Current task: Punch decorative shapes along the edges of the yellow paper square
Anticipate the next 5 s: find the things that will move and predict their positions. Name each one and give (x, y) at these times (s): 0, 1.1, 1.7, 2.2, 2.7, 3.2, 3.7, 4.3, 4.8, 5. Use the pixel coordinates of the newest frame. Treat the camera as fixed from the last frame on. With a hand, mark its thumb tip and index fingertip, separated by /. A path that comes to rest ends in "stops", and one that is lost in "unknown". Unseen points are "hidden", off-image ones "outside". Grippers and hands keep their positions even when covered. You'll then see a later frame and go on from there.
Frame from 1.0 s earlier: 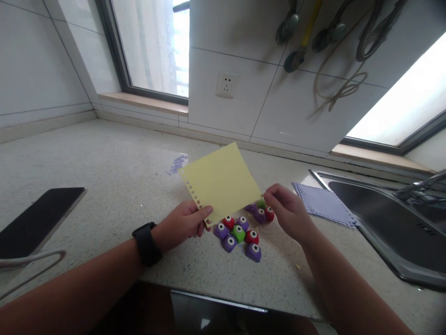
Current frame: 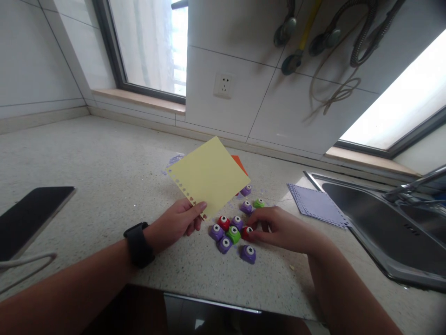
yellow paper square: (209, 176) (188, 164) (192, 166) (190, 166) (190, 167) (193, 167) (194, 169) (194, 168) (192, 175) (188, 176)
purple craft punch: (246, 191) (246, 191) (246, 192) (262, 186) (263, 179) (301, 238) (287, 210) (260, 173) (282, 187) (294, 197)
left hand: (207, 203)/(202, 219) (200, 192)/(197, 196) (202, 194)/(200, 196) (203, 196)/(199, 204) (203, 197)/(198, 209) (204, 199)/(198, 214) (205, 200)/(198, 214) (204, 199)/(197, 216) (204, 204)/(196, 222) (205, 204)/(195, 221)
right hand: (250, 233)/(247, 231) (245, 207)/(241, 205) (250, 192)/(248, 188) (263, 183)/(263, 183) (260, 179)/(262, 176) (301, 231)/(288, 233) (289, 208)/(280, 205) (262, 179)/(265, 171) (256, 204)/(277, 185) (259, 215)/(286, 192)

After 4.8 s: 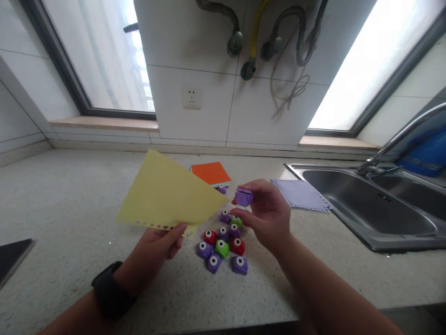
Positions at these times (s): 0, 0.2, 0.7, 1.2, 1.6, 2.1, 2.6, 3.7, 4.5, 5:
purple craft punch: (244, 196) (247, 208) (248, 220) (243, 222) (239, 212) (239, 203) (244, 204) (236, 215) stops
right hand: (230, 215)/(246, 191) (233, 227)/(251, 199) (230, 245)/(248, 210) (226, 248)/(242, 213) (224, 233)/(237, 207) (225, 216)/(238, 197) (230, 222)/(244, 199) (223, 235)/(236, 206) (222, 232)/(236, 205) (221, 230)/(237, 206)

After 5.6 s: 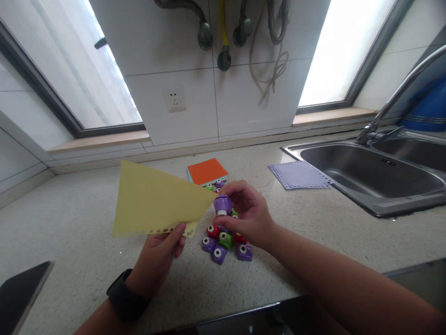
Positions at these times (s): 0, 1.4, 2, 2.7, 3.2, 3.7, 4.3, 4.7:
yellow paper square: (159, 200) (159, 202) (166, 197) (171, 196) (174, 196) (173, 195) (170, 193) (170, 193)
purple craft punch: (223, 206) (220, 207) (213, 210) (207, 216) (203, 222) (197, 232) stops
left hand: (185, 224)/(183, 237) (185, 224)/(185, 235) (187, 228)/(184, 243) (189, 230)/(183, 254) (187, 228)/(188, 253) (189, 229)/(187, 259) stops
right hand: (212, 227)/(224, 200) (211, 229)/(221, 200) (205, 228)/(212, 206) (200, 229)/(202, 215) (198, 225)/(201, 226) (192, 236)/(193, 236) stops

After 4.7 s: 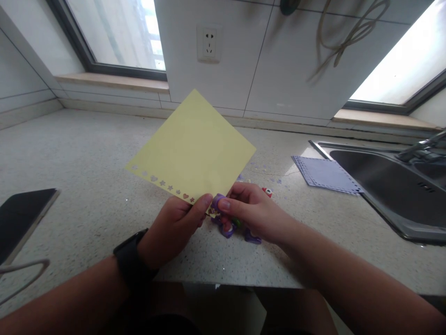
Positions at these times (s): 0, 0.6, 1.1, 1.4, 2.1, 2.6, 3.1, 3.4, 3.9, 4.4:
yellow paper square: (193, 152) (193, 149) (190, 153) (186, 153) (195, 153) (198, 161) (212, 180) (216, 173) (208, 168) (189, 156)
purple craft punch: (219, 203) (220, 204) (219, 205) (226, 197) (256, 163) hidden hidden hidden (252, 179) (252, 179)
left hand: (209, 195)/(199, 225) (211, 197)/(200, 228) (209, 198)/(200, 229) (206, 195)/(194, 229) (202, 185)/(212, 192) (187, 184)/(196, 170) (187, 195)/(206, 174) (188, 189)/(209, 177) (193, 183)/(198, 174) (181, 176)/(183, 165)
right hand: (217, 203)/(215, 206) (214, 208)/(214, 209) (214, 212)/(214, 209) (224, 196)/(228, 200) (253, 161)/(250, 163) (251, 172)/(250, 175) (246, 165)/(238, 175) (238, 171)/(236, 174) (277, 145)/(267, 142) (260, 161)/(255, 158)

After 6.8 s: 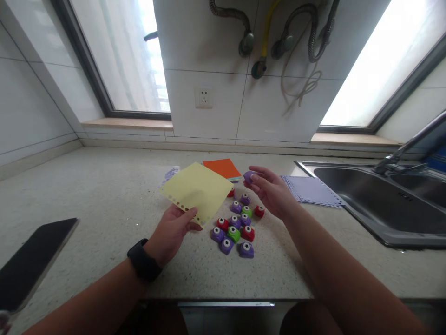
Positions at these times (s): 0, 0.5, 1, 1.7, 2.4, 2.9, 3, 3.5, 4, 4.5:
yellow paper square: (197, 192) (193, 183) (183, 181) (184, 184) (196, 179) (204, 186) (202, 189) (203, 198) (201, 197) (200, 196)
purple craft punch: (249, 177) (252, 178) (244, 186) (241, 190) (237, 196) (227, 206) (226, 207) (224, 213) stops
left hand: (200, 208)/(200, 195) (197, 203)/(196, 196) (192, 202)/(190, 190) (194, 201)/(192, 189) (199, 205)/(199, 197) (206, 208)/(210, 214) (208, 208)/(209, 224) (213, 218)/(215, 226) (215, 219)/(210, 234) (215, 219)/(212, 231)
right hand: (253, 176)/(251, 169) (248, 189)/(249, 173) (242, 197)/(241, 182) (238, 199)/(237, 185) (233, 205)/(231, 196) (226, 209)/(222, 207) (226, 209)/(222, 208) (223, 215)/(220, 215) (221, 217)/(218, 218) (221, 219)/(221, 219)

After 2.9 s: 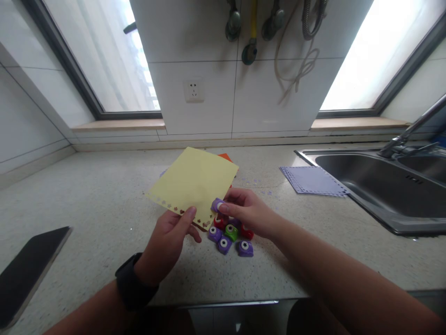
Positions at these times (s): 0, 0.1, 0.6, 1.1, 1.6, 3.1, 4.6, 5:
yellow paper square: (194, 184) (192, 188) (194, 198) (191, 196) (190, 196) (183, 197) (199, 196) (203, 196)
purple craft punch: (217, 206) (216, 206) (215, 213) (214, 216) (214, 217) (217, 212) hidden hidden
left hand: (197, 208)/(202, 214) (199, 209)/(202, 225) (206, 219)/(208, 227) (207, 219)/(203, 236) (207, 219)/(205, 233) (203, 218)/(198, 237) (188, 215)/(201, 195) (190, 212)/(203, 197)
right hand: (217, 208)/(214, 206) (216, 209)/(214, 207) (214, 215)/(212, 215) (212, 218)/(210, 218) (212, 220)/(213, 219) (214, 210)/(220, 211) (244, 181)/(246, 187) (225, 186)/(225, 191)

